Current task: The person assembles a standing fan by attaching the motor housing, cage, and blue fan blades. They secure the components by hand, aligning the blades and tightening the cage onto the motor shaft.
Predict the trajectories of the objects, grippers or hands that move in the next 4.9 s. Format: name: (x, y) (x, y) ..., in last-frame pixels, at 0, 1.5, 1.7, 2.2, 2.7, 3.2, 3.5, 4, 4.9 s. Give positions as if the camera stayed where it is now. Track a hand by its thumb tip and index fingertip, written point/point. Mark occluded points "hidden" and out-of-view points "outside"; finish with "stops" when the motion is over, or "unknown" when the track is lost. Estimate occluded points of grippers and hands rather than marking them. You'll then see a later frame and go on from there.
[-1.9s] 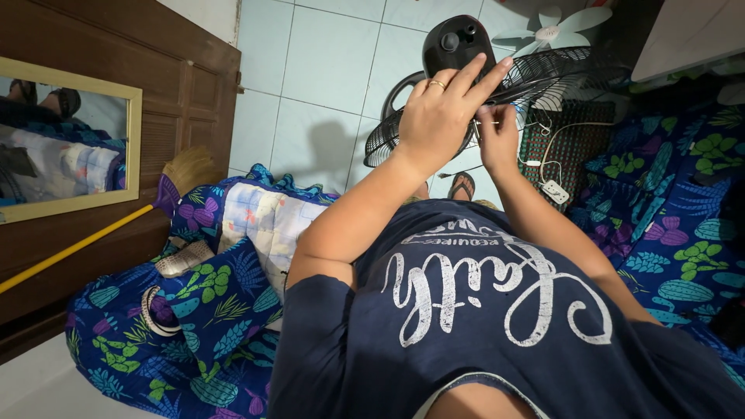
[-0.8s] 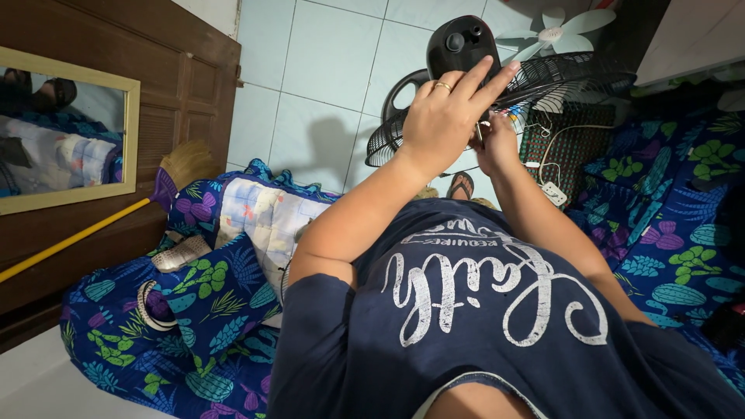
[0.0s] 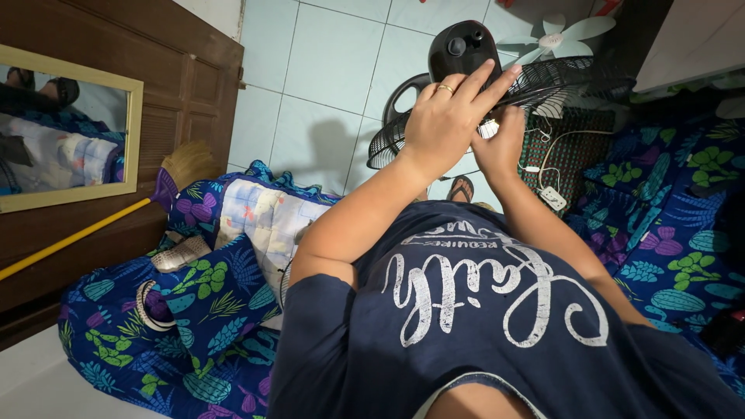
right hand: (469, 125)/(493, 116) (482, 125)/(462, 129) (497, 117)/(490, 118) (476, 119)/(488, 125) (493, 110)/(475, 123) (480, 113)/(480, 125) (491, 112)/(467, 121) (468, 123)/(488, 116) (470, 122)/(490, 117)

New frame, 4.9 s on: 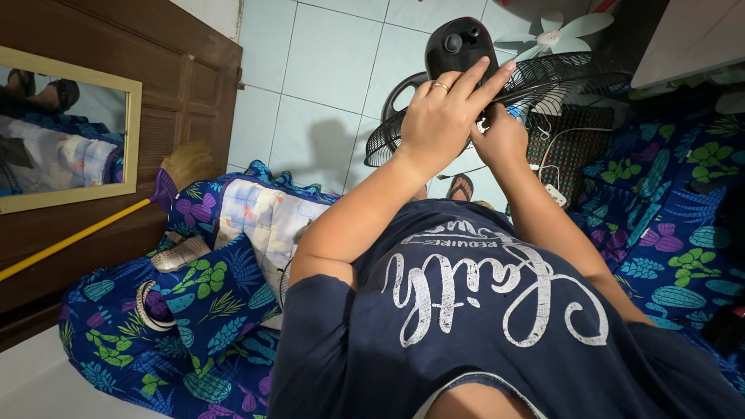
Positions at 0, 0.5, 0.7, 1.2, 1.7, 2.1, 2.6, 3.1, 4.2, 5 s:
black standing fan with rear wire cage: (473, 90) (472, 90) (472, 92) (474, 93) (474, 94) (475, 94) (477, 96) (474, 97) (475, 101) (449, 101)
black plastic cage lock nut: hidden (476, 125) hidden hidden hidden hidden (480, 116) (480, 117) (436, 112) (436, 112)
left hand: (474, 106)/(511, 63) (477, 108)/(510, 66) (473, 104)/(509, 65) (475, 104)/(511, 66) (477, 109)/(515, 70) (479, 108)/(515, 73) (468, 110)/(488, 55) (408, 139)/(400, 102) (409, 148)/(389, 105) (352, 144)/(354, 118)
right hand: (468, 122)/(488, 116) (480, 109)/(464, 121) (472, 116)/(479, 122) (472, 121)/(486, 120) (474, 115)/(475, 126) (482, 112)/(476, 129) (483, 119)/(488, 123) (478, 117)/(484, 128) (500, 149)/(502, 143) (579, 99)/(578, 67)

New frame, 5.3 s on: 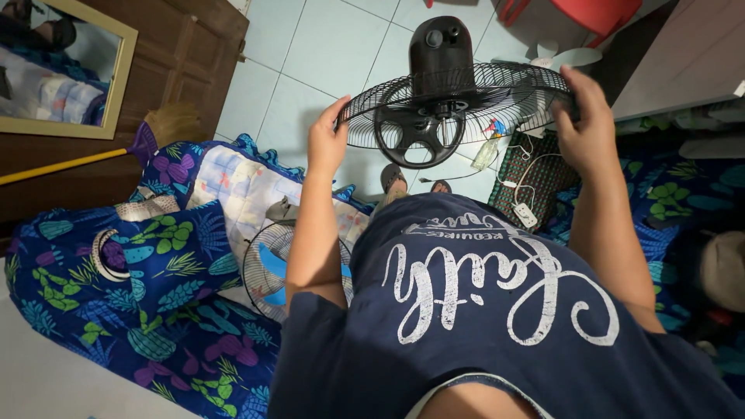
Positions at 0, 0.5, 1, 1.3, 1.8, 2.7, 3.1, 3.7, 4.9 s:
black standing fan with rear wire cage: (445, 91) (436, 94) (436, 93) (449, 80) (455, 76) (461, 84) (462, 85) (479, 71) (495, 6)
left hand: (344, 121)/(347, 96) (341, 121)/(344, 92) (343, 118)/(332, 86) (338, 146)/(307, 116) (334, 162)/(306, 138) (340, 141)/(319, 114) (339, 133)/(336, 114) (370, 143)/(331, 121) (323, 208)/(298, 208)
right hand: (558, 105)/(570, 69) (465, 100)/(461, 103) (469, 94)/(466, 97) (478, 92)/(476, 98) (477, 72)/(471, 78) (491, 127)/(500, 121) (506, 101)/(506, 97) (491, 127)/(494, 117) (462, 179)/(463, 174)

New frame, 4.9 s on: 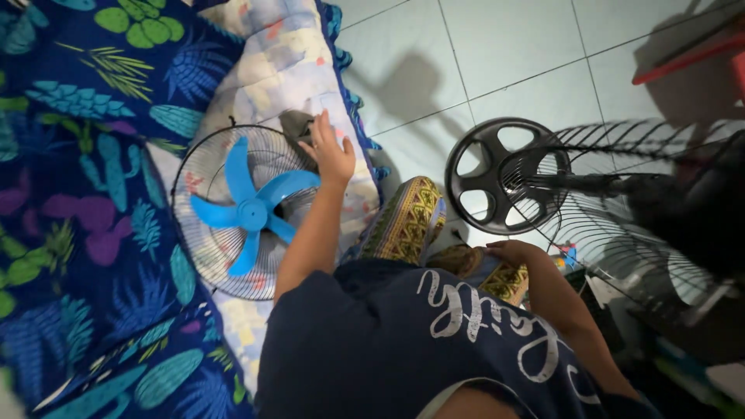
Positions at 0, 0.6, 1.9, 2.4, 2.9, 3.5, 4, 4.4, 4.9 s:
blue five-blade fan propeller: (251, 214) (251, 214) (342, 199) (659, 337) outside outside outside outside outside
left hand: (347, 141)/(325, 112) (249, 184)/(213, 174) (380, 195)/(317, 150) (630, 352)/(694, 328) (657, 410)/(698, 371) outside outside outside outside
right hand: (483, 253)/(483, 247) (489, 242)/(496, 230) (493, 252)/(497, 231) (586, 336)/(610, 312) (627, 399)/(670, 393) (667, 417)/(730, 416) outside outside outside

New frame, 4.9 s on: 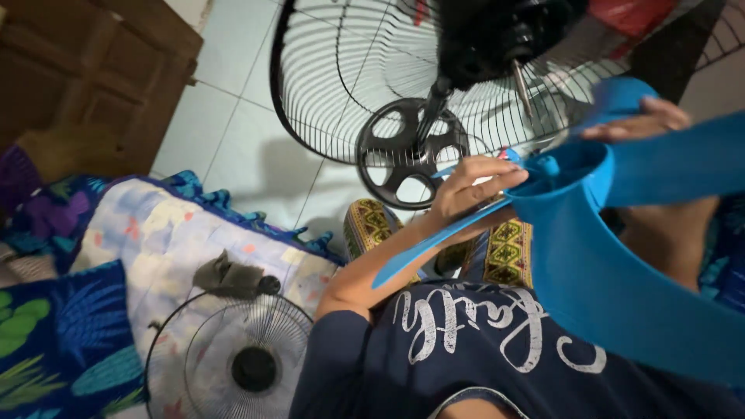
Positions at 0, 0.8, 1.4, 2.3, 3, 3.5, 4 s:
blue five-blade fan propeller: (559, 177) (580, 197) (548, 223) (492, 235) (498, 229) (491, 228) (497, 227)
left hand: (524, 217)/(520, 176) (552, 222)/(553, 170) (492, 190)/(497, 148) (451, 76)/(441, 72) (436, 84)/(427, 77) (466, 111)/(449, 95) (474, 113)/(474, 106)
right hand: (587, 185)/(601, 155) (635, 207)/(654, 187) (625, 227)/(631, 203) (568, 271)/(559, 241) (560, 238)/(549, 214) (540, 228)/(534, 219) (550, 248)/(543, 207)

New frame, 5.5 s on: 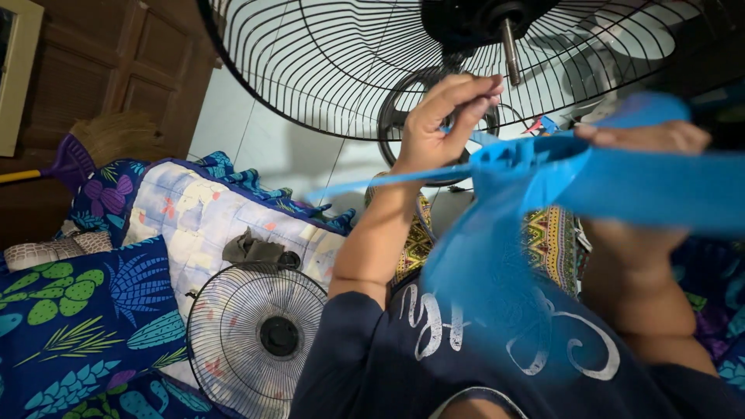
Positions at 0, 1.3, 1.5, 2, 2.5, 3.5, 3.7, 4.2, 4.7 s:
blue five-blade fan propeller: (530, 165) (569, 204) (579, 206) (654, 148) (623, 77) (551, 81) (522, 114) (499, 117) (504, 64)
left hand: (482, 105)/(491, 80) (500, 233)/(523, 224) (512, 230)/(536, 225) (540, 183)/(555, 104) (519, 137)/(541, 86) (497, 141)/(520, 105) (471, 165)/(486, 149) (401, 123)/(433, 108) (348, 72)/(365, 54)
right hand: (560, 180)/(601, 151) (577, 179)/(604, 153) (632, 191)/(639, 185) (732, 112)/outside (687, 56)/outside (543, 106)/(620, 33) (529, 125)/(571, 75) (510, 129)/(560, 80) (505, 74)/(552, 48)

